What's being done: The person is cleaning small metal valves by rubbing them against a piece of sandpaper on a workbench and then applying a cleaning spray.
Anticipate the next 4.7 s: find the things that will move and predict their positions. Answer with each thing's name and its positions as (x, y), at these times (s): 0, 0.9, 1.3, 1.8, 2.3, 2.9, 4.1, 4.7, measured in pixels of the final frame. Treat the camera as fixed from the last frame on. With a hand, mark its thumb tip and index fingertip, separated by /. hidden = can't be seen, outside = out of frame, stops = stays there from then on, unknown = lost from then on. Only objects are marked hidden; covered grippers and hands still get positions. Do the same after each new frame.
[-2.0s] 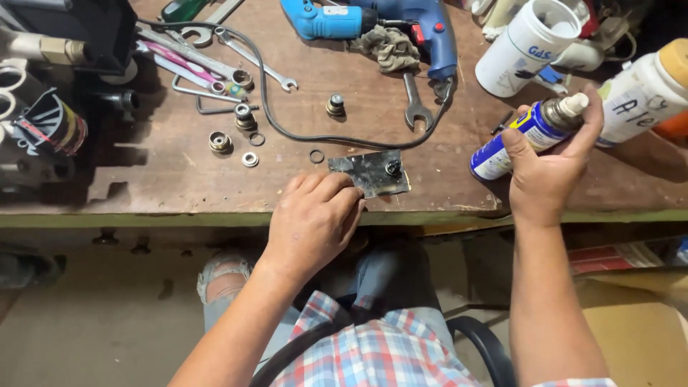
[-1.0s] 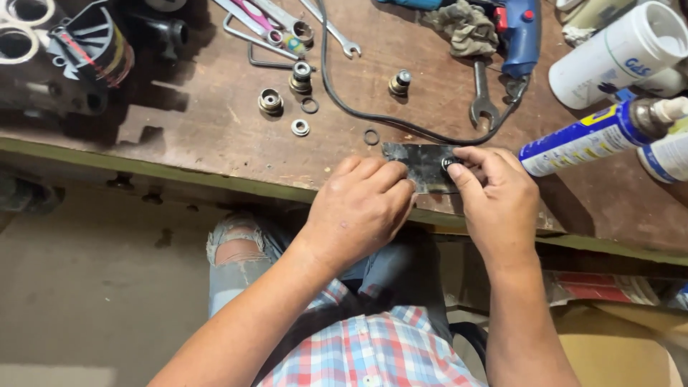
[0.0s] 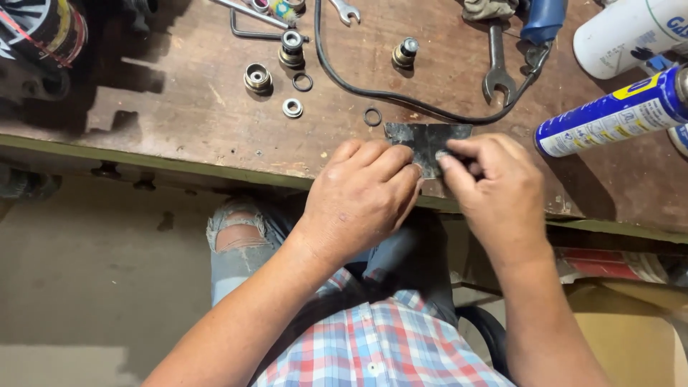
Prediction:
small black and silver valve: (444, 158) (455, 148) (445, 158) (446, 159) (449, 158) (459, 152) (451, 148) (456, 143)

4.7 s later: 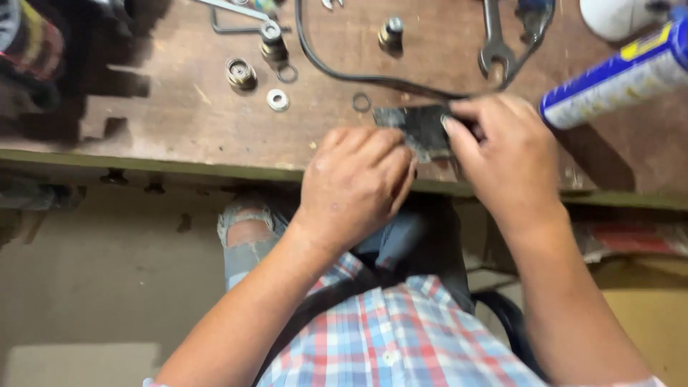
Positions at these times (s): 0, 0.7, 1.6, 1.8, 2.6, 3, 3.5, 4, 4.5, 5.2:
small black and silver valve: (448, 119) (448, 127) (434, 127) (434, 121) (439, 135) (434, 116) (509, 124) (505, 123) (503, 119) (503, 128)
left hand: (415, 154)/(401, 163) (413, 153)/(400, 161) (411, 161)/(404, 160) (412, 162)/(404, 159) (415, 160)/(404, 159) (414, 159)/(403, 158) (419, 157)/(399, 172) (417, 158)/(401, 169) (442, 130)/(430, 119) outside
right hand: (448, 128)/(454, 117) (442, 129)/(446, 118) (433, 128)/(437, 114) (434, 129)/(439, 115) (438, 129)/(442, 115) (439, 124)/(444, 109) (521, 122)/(508, 108) (515, 122)/(510, 115) (517, 120)/(507, 107) (520, 126)/(506, 115)

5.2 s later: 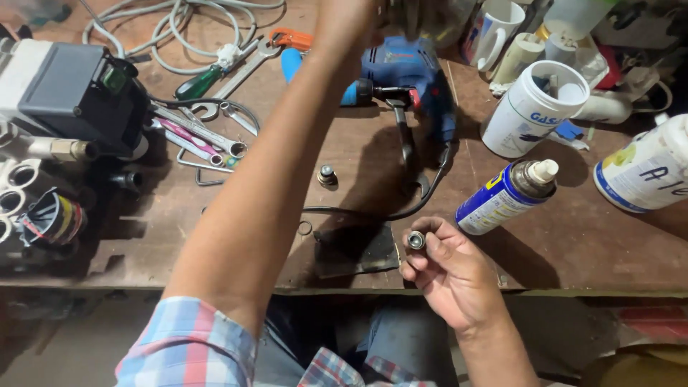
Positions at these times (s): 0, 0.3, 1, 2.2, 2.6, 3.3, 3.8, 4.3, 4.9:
small black and silver valve: (416, 240) (420, 250) outside outside (295, 368) (267, 233) (262, 233) stops
crumpled gray rag: (403, 16) (397, 70) outside outside (259, 372) (264, 352) (263, 352) (260, 354) (259, 364)
left hand: (401, 33)/(394, 36) (359, 127)/(344, 119) (278, 378)/(292, 361) (270, 357)/(279, 355) (274, 343)/(282, 339) (283, 327)/(283, 337) (283, 325)/(280, 339) (280, 327)/(283, 335) (279, 339)/(284, 335)
right hand: (427, 239)/(418, 228) (431, 248)/(419, 234) outside outside/(309, 383) (296, 370)/(295, 359) (269, 236)/(266, 224) (222, 234)/(225, 207) (327, 190)/(336, 161) (340, 188)/(340, 172)

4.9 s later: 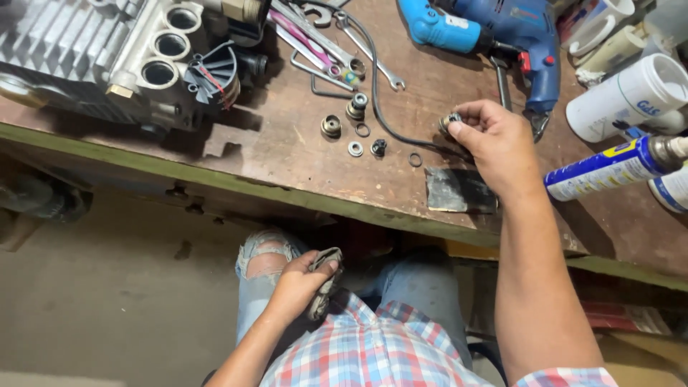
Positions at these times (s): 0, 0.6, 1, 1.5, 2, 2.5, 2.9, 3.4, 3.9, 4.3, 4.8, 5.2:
crumpled gray rag: (325, 279) (329, 290) (325, 284) (322, 281) (367, 291) (371, 276) (362, 270) (343, 288) (345, 298) (362, 311) (387, 343) (393, 344)
small black and silver valve: (359, 100) (359, 100) (359, 100) (376, 108) (378, 248) (395, 233) (373, 225) (351, 247) (353, 258) (381, 280) (418, 304) (430, 297)
brass valve cap: (355, 111) (355, 111) (355, 111) (366, 115) (368, 251) (386, 235) (366, 244) (344, 253) (343, 265) (370, 287) (405, 317) (417, 318)
black rubber O-ring: (415, 159) (415, 159) (415, 159) (415, 159) (415, 159) (415, 159) (415, 160) (414, 162) (387, 145) (363, 130) stops
left hand: (336, 263)/(335, 261) (338, 271)/(337, 272) (337, 265)/(331, 268) (335, 266)/(332, 263) (383, 252)/(388, 234) (396, 241)/(407, 219) (371, 233)/(382, 216) (348, 252)/(362, 239) (349, 271)/(364, 239) (379, 302)/(377, 276) (397, 324)/(407, 306) (406, 324)/(416, 287)
right hand: (450, 127)/(452, 111) (425, 122)/(429, 105) (395, 131)/(393, 105) (372, 128)/(370, 101) (376, 253)/(371, 234) (395, 231)/(385, 222) (365, 127)/(373, 124) (421, 161)/(427, 162) (392, 115)/(386, 114) (381, 292)/(363, 270) (416, 312)/(409, 293) (437, 304)/(417, 277)

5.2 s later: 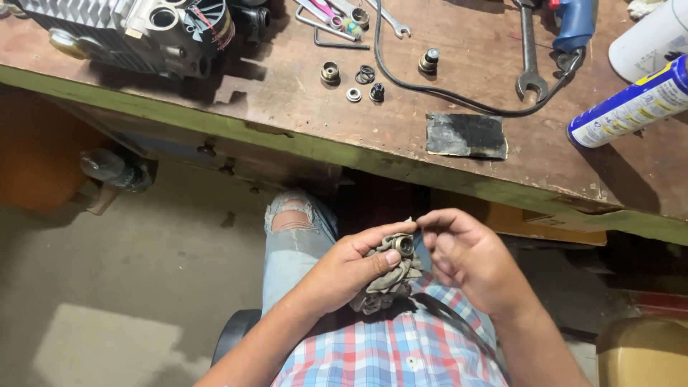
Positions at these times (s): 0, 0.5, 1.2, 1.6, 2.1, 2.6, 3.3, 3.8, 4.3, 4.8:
crumpled gray rag: (387, 276) (383, 266) (341, 251) (366, 235) (453, 130) stops
small black and silver valve: (427, 236) (442, 225) (503, 68) (495, 96) (486, 132) (485, 128) (490, 126) (477, 128) (494, 124) (481, 123)
brass valve cap: (403, 245) (409, 224) (450, 61) stops
left hand: (399, 257)/(414, 227) (389, 246)/(401, 205) (350, 224)/(358, 212) (376, 223)/(386, 209) (444, 164)/(442, 160) stops
right hand: (436, 243)/(419, 221) (413, 233)/(404, 214) (484, 82)/(477, 57) (512, 128)/(497, 131) (491, 135)/(495, 115) (484, 129)/(488, 113) (485, 127)/(493, 117) (474, 130)/(475, 114) (494, 126)/(503, 115) (482, 126)/(491, 111)

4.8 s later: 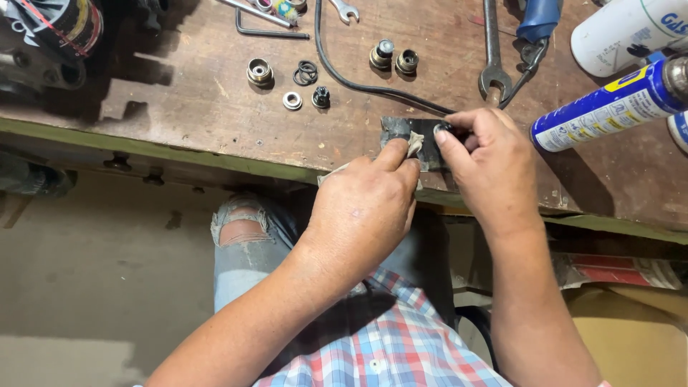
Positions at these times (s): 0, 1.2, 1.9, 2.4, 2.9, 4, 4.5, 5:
crumpled gray rag: (413, 147) (415, 149) (413, 148) (399, 165) hidden hidden hidden hidden
small black and silver valve: (442, 131) (452, 138) (442, 145) (454, 141) (438, 142) (427, 144) (430, 146) (438, 144)
left hand: (405, 189)/(402, 178) (405, 189)/(404, 176) (403, 191)/(399, 175) (397, 162)/(383, 168) (386, 168)/(393, 166) (384, 168)/(392, 170) (385, 168)/(391, 174) (382, 168)/(390, 168)
right hand: (444, 134)/(453, 117) (444, 142)/(454, 125) (444, 146)/(450, 138) (455, 145)/(460, 141) (438, 144)/(444, 137) (427, 146)/(434, 138) (432, 146)/(439, 139) (440, 144)/(448, 135)

